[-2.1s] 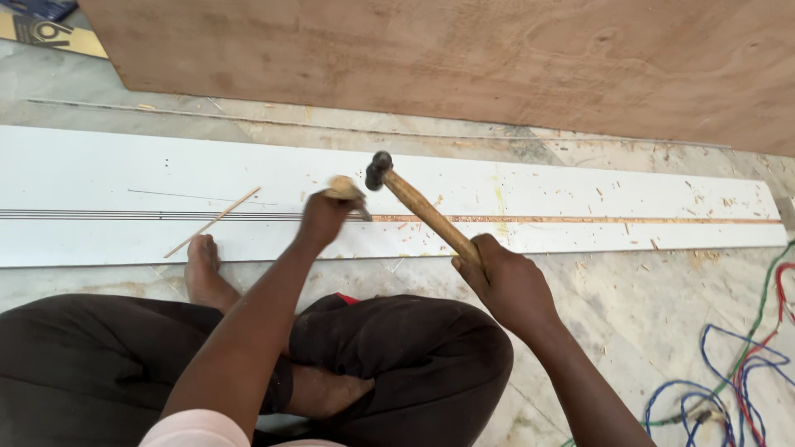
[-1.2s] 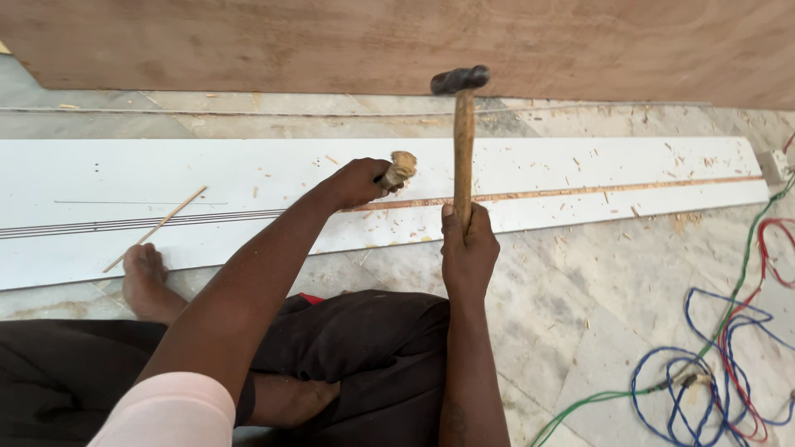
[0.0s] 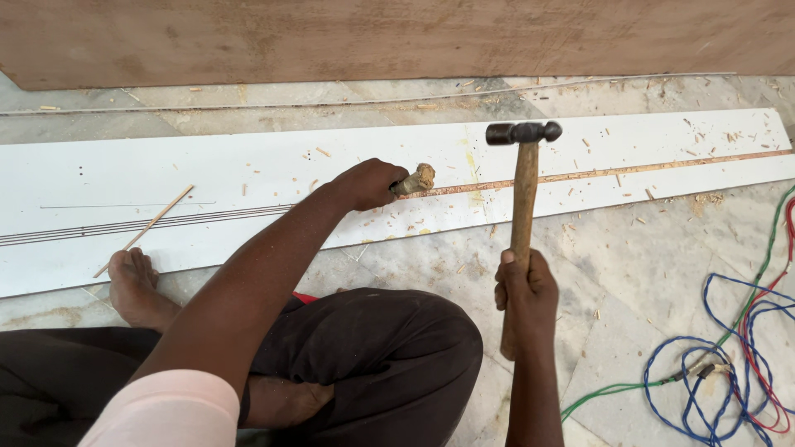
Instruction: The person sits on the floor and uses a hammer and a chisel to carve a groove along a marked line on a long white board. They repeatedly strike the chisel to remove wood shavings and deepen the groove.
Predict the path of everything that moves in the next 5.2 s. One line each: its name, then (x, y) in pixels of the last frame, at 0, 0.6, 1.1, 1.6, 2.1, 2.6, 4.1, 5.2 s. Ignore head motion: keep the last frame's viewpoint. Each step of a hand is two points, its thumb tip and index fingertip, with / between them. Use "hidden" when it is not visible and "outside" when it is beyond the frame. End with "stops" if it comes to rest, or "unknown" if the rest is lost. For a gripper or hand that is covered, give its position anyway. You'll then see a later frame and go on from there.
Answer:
ball-peen hammer with wooden handle: (523, 221) (478, 248) (512, 249) (517, 244) (508, 244) (514, 250) (500, 243) (485, 259)
chisel with wooden handle: (406, 185) (401, 189) (405, 184) (409, 187) (401, 186) (407, 184) (398, 191) (246, 140)
left hand: (392, 198)/(398, 191) (381, 198)/(390, 194) (395, 195)/(399, 189) (397, 199)/(398, 193) (384, 199)/(390, 193) (392, 194)/(400, 186) (381, 201)/(389, 193) (237, 159)/(237, 148)
right hand: (503, 253)/(499, 267) (471, 276)/(474, 291) (499, 272)/(495, 285) (504, 271)/(499, 283) (490, 267)/(486, 280) (500, 269)/(496, 281) (493, 266)/(489, 276) (475, 278)/(473, 290)

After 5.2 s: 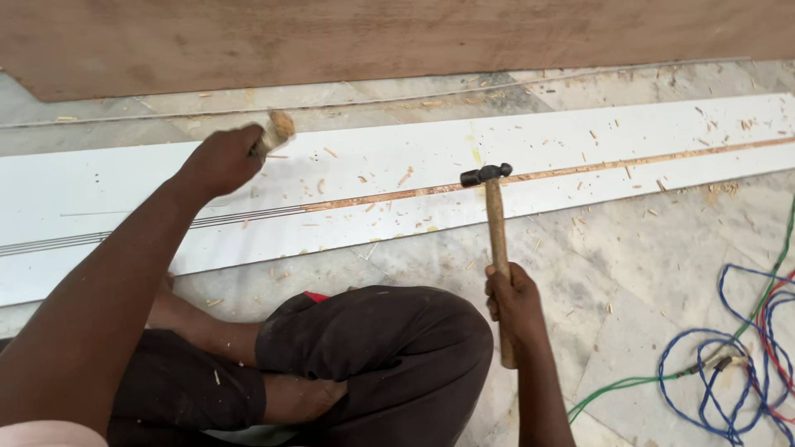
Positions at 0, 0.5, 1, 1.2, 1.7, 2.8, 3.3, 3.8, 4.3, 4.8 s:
ball-peen hammer with wooden handle: (499, 248) (470, 134) (409, 166) (413, 162) (406, 163) (345, 169) (344, 172) (346, 175) (314, 198) (347, 174)
chisel with wooden handle: (267, 140) (268, 150) (259, 174) (270, 180) (266, 184) (287, 183) (291, 182) (286, 184) (281, 187) (259, 205)
left hand: (259, 158)/(259, 149) (282, 159)/(277, 148) (273, 186)/(266, 166) (289, 191)/(271, 175) (281, 187)/(266, 169) (296, 189)/(282, 182) (300, 186)/(279, 183) (296, 189)/(276, 186) (286, 191)/(275, 174) (275, 208)/(271, 202)
right hand: (490, 267)/(489, 279) (432, 176)/(428, 185) (386, 194)/(384, 201) (388, 193)/(387, 197) (383, 193)/(382, 198) (354, 226)/(368, 219) (383, 257)/(401, 236) (371, 251)/(393, 239) (335, 263)/(361, 242) (360, 225)/(386, 227)

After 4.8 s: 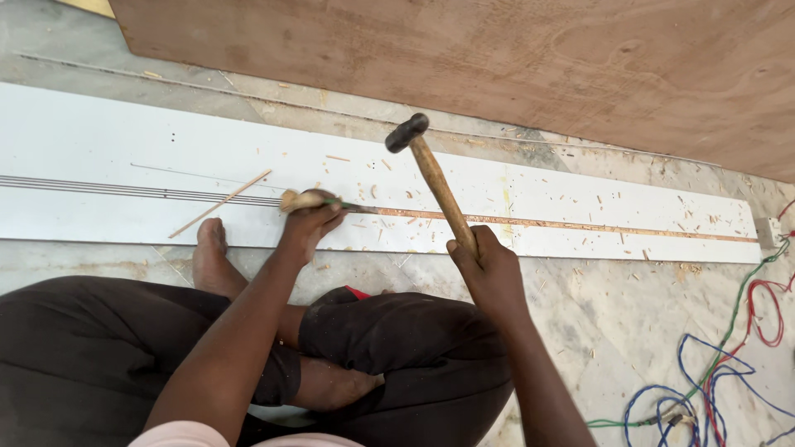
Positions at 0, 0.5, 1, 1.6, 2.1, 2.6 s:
ball-peen hammer with wooden handle: (445, 199) (447, 184) (421, 196) (371, 197) (385, 206) (369, 203)
chisel with wooden handle: (323, 202) (320, 197) (322, 201) (341, 207) (346, 212) (339, 208)
left hand: (337, 209)/(332, 203) (334, 199)/(329, 194) (336, 205)/(332, 199) (350, 211)/(348, 205) (358, 210)/(353, 212) (359, 211)/(358, 210)
right hand: (449, 243)/(463, 250) (443, 222)/(449, 230) (424, 232)/(436, 233) (399, 232)/(417, 212) (405, 233)/(425, 219) (392, 229)/(411, 214)

